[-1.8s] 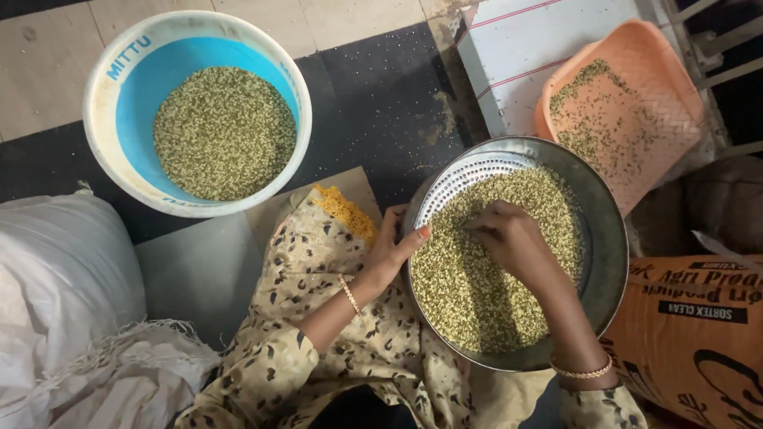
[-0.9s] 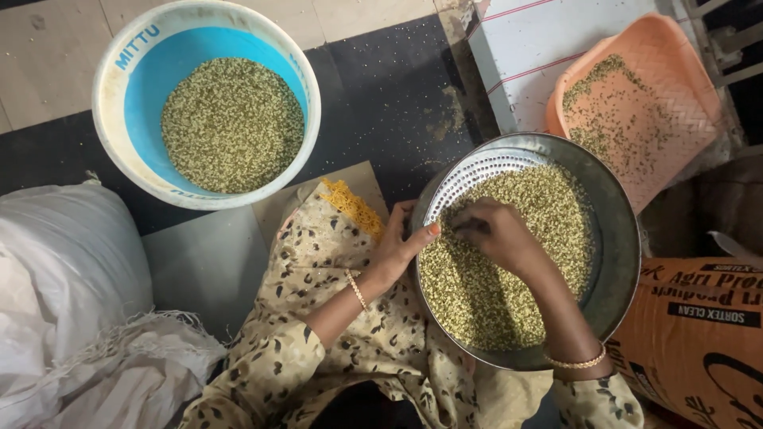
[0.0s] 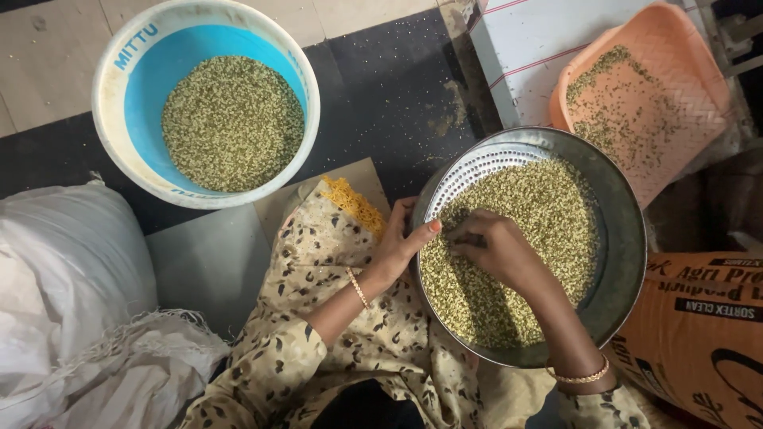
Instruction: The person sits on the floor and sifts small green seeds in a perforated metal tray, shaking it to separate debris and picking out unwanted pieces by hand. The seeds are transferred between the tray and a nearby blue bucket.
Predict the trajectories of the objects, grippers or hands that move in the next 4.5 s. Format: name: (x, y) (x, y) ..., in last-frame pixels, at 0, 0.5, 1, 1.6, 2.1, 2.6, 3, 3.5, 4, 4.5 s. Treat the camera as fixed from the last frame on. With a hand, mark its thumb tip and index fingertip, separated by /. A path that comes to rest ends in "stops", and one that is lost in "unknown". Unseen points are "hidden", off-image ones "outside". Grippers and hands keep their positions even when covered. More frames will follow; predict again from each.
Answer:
left hand: (437, 227)/(424, 202) (435, 229)/(424, 204) (431, 226)/(419, 201) (435, 225)/(420, 202) (435, 224)/(422, 202) (438, 223)/(422, 197) (439, 223)/(422, 197) (438, 220)/(405, 193) (437, 225)/(423, 199) (433, 224)/(422, 201)
right hand: (456, 250)/(451, 242) (489, 233)/(491, 238) (587, 217)/(577, 204) (525, 194)/(541, 164) (440, 255)/(423, 233) (539, 204)/(524, 234) (493, 185)/(521, 150) (469, 258)/(447, 239) (529, 182)/(548, 164) (478, 233)/(492, 189)

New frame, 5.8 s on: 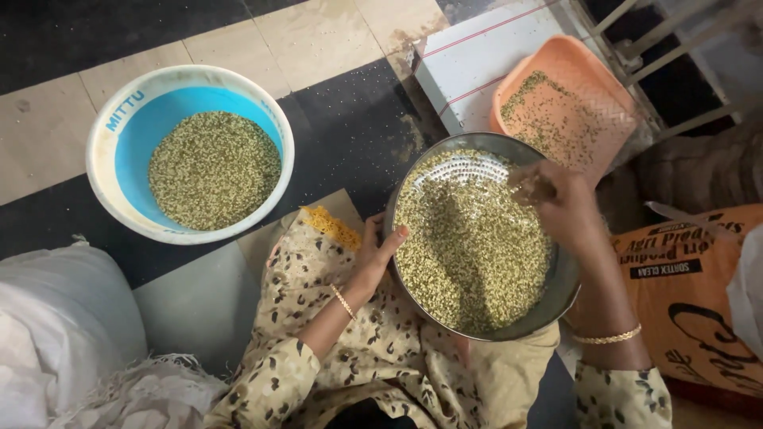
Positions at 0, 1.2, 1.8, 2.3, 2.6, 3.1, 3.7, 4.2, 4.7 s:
left hand: (404, 232)/(390, 215) (397, 241)/(359, 229) stops
right hand: (530, 192)/(512, 180) (463, 188)/(485, 159) (466, 232)/(465, 223) (426, 260)/(422, 249) (486, 215)/(475, 202) (503, 240)/(491, 220) (442, 249)/(421, 244) (411, 234)/(394, 230) (514, 197)/(518, 178)

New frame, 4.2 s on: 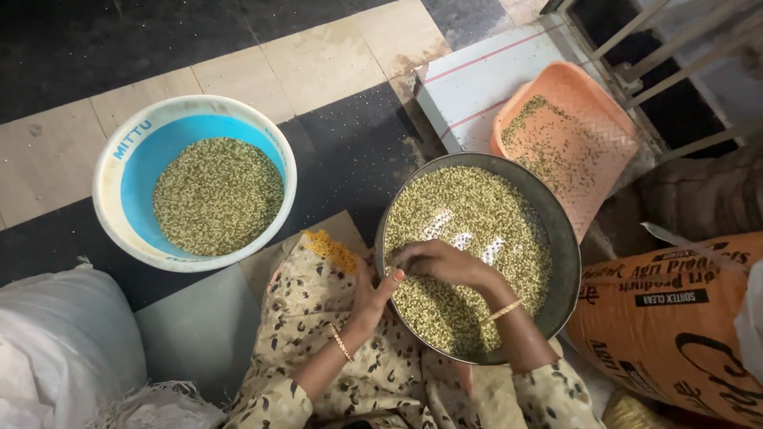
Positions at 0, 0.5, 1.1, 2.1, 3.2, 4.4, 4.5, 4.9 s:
right hand: (410, 265)/(393, 260) (513, 226)/(518, 206) (439, 290)/(435, 282) (472, 255)/(457, 230) (426, 230)/(418, 199) (458, 229)/(468, 200) (422, 259)/(428, 222) (423, 229)/(435, 195)

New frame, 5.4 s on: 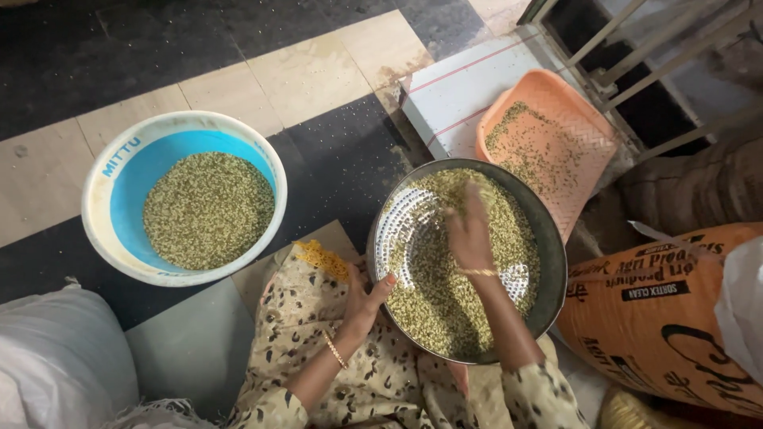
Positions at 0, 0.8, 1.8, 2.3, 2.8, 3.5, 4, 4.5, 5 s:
round perforated metal sieve tray: (467, 261) (467, 264) (469, 263) (469, 264) (469, 260) (466, 261) (469, 259) (463, 260) (468, 244)
left hand: (388, 280)/(349, 264) (387, 285)/(348, 267) (389, 285)/(349, 268) (390, 285)/(348, 268) (389, 285)/(348, 268) (391, 284)/(353, 267) (394, 281)/(353, 263) (386, 281)/(362, 255) (384, 228)/(373, 217)
right hand: (449, 206)/(470, 177) (450, 269)/(438, 251) (476, 310)/(490, 308) (442, 316)/(430, 293) (455, 330)/(435, 314) (404, 319)/(385, 300) (424, 333)/(408, 331) (427, 224)/(433, 193) (529, 296)/(532, 277)

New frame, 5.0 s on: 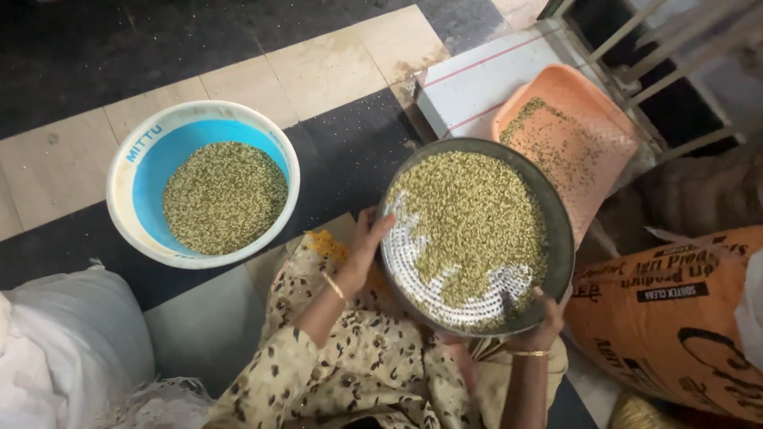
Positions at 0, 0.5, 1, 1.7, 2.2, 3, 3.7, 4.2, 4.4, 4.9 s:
round perforated metal sieve tray: (477, 237) (496, 271) (492, 255) (491, 263) (464, 239) (492, 253) (481, 238) (490, 240) (474, 218) (498, 257)
left hand: (392, 219)/(382, 209) (434, 296)/(399, 239) (421, 234)/(398, 214) (416, 261)/(393, 223) (371, 233)/(373, 227) (420, 257)/(390, 220) (399, 246)/(385, 226) (416, 245)/(392, 213) (391, 227)/(377, 209) (427, 263)/(397, 225)
right hand: (540, 290)/(543, 272) (540, 346)/(566, 331) (531, 333)/(570, 323) (532, 336)/(563, 324) (512, 308)/(546, 296) (529, 316)/(562, 311) (532, 306)/(561, 300) (530, 314)/(562, 309) (522, 291)/(549, 283) (533, 322)/(565, 319)

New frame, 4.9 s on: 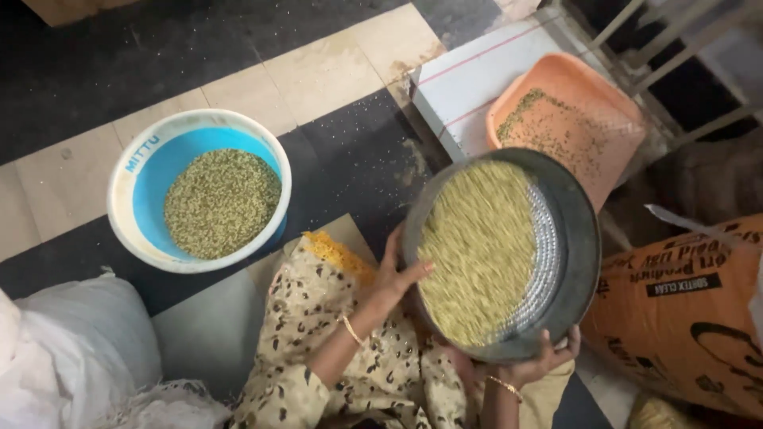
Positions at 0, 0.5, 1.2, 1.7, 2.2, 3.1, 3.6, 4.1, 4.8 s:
round perforated metal sieve tray: (502, 255) (468, 228) (495, 236) (442, 213) (438, 203) (461, 228) (429, 203) (460, 225) (445, 213)
left hand: (427, 259)/(401, 224) (378, 229)/(374, 216) (409, 235)/(400, 214) (345, 214)/(357, 216) (341, 203)/(348, 205) (366, 221)/(365, 215) (327, 208)/(345, 209) (367, 226)/(376, 227) (345, 214)/(355, 211)
right hand: (540, 323)/(574, 320) (518, 298)/(553, 292) (533, 319)/(563, 315) (497, 283)/(527, 272) (498, 263)/(527, 253) (504, 298)/(542, 290) (481, 273)/(515, 258) (509, 300)/(544, 289) (497, 284)/(530, 273)

